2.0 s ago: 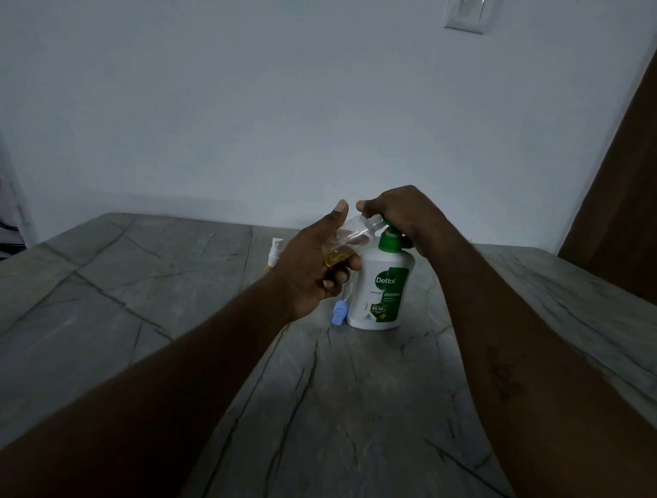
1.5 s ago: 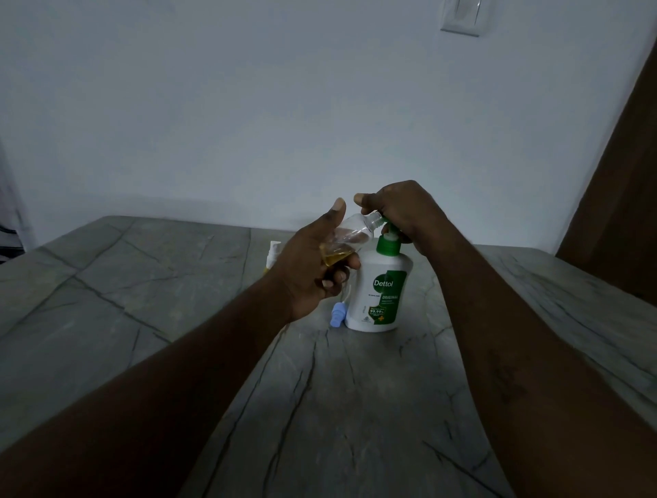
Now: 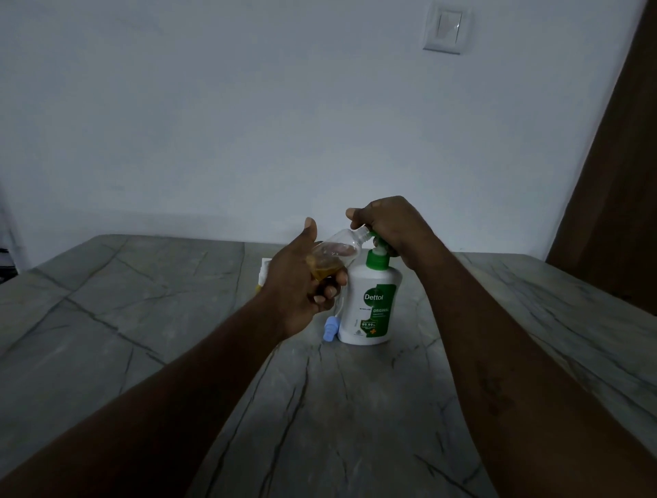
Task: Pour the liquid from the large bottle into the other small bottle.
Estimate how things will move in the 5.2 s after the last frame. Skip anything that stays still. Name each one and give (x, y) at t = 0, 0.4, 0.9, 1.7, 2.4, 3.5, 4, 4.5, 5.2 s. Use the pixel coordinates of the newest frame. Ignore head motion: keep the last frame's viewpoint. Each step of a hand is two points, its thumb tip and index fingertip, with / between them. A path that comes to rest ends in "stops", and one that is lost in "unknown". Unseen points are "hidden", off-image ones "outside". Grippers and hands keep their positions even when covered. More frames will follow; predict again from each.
right hand: (349, 212)/(352, 227) (345, 215)/(351, 232) (342, 222)/(347, 236) (341, 226)/(345, 237) (341, 224)/(349, 235) (345, 211)/(350, 229) (348, 226)/(345, 231) (344, 214)/(350, 230) (346, 208)/(349, 228)

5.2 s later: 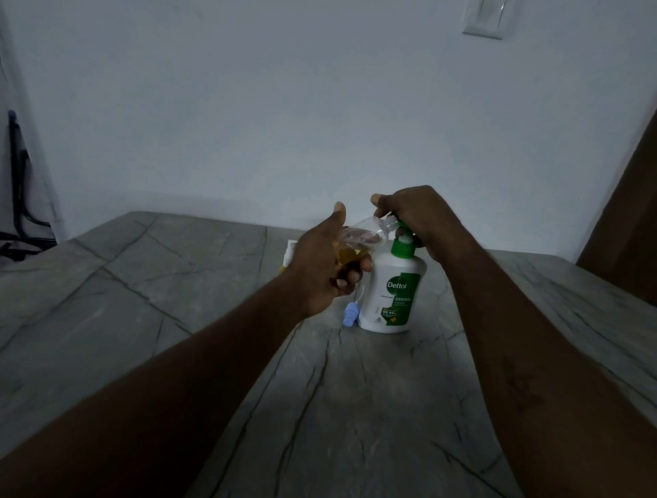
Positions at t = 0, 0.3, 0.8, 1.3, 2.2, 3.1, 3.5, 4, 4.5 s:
right hand: (373, 195)/(376, 215) (371, 213)/(371, 220) (372, 200)/(375, 219) (369, 203)/(374, 220) (371, 199)/(375, 217) (375, 196)/(377, 214) (372, 201)/(377, 218) (368, 210)/(376, 221) (377, 198)/(380, 214)

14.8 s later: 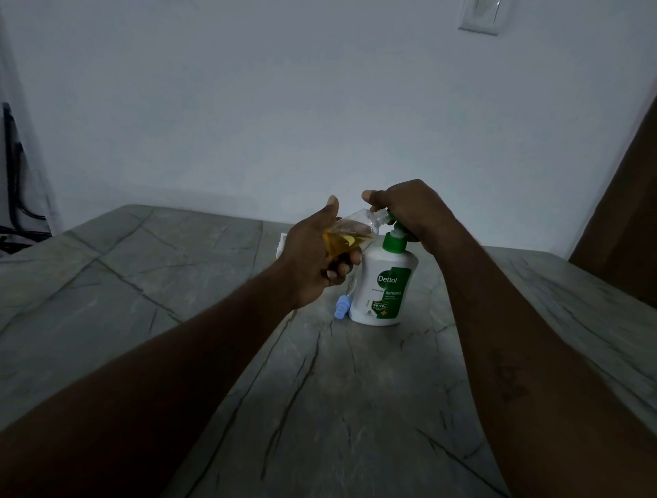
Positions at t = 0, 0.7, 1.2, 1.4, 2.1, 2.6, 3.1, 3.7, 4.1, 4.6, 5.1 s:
right hand: (365, 189)/(375, 209) (364, 193)/(372, 212) (361, 200)/(374, 215) (363, 196)/(374, 214) (361, 199)/(375, 214) (363, 198)/(371, 211) (366, 182)/(376, 206) (356, 201)/(367, 218) (362, 194)/(369, 211) (362, 189)/(370, 210) (358, 207)/(366, 219)

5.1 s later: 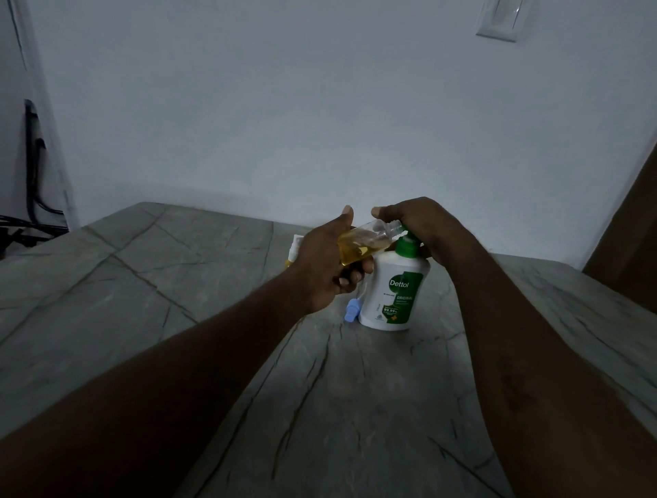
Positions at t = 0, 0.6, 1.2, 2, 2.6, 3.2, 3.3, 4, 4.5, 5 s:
right hand: (373, 212)/(379, 224) (378, 195)/(382, 215) (376, 192)/(380, 212) (376, 195)/(381, 215) (376, 204)/(380, 222) (374, 212)/(381, 224) (373, 211)/(380, 223) (371, 214)/(384, 224) (376, 203)/(382, 217) (376, 198)/(385, 216)

